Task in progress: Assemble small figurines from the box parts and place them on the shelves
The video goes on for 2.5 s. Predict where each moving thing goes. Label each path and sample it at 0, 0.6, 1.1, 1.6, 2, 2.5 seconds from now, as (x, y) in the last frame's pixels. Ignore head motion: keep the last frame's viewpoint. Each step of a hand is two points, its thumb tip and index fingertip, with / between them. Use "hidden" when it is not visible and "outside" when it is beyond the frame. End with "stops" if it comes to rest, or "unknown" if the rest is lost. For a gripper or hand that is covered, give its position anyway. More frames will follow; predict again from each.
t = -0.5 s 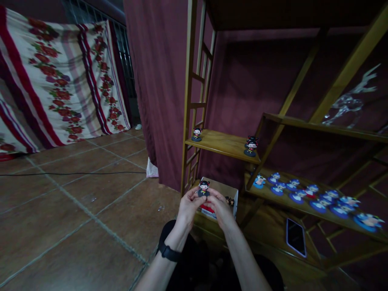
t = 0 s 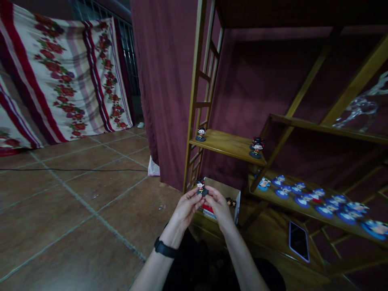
small black-haired figurine with dark round base: (201, 188) (200, 190) (206, 190) (207, 195) (206, 197) (199, 189)
right hand: (205, 195)/(205, 187) (205, 196)/(204, 189) (206, 195)/(207, 191) (206, 198)/(208, 193) (207, 199)/(208, 194) (204, 193)/(202, 192)

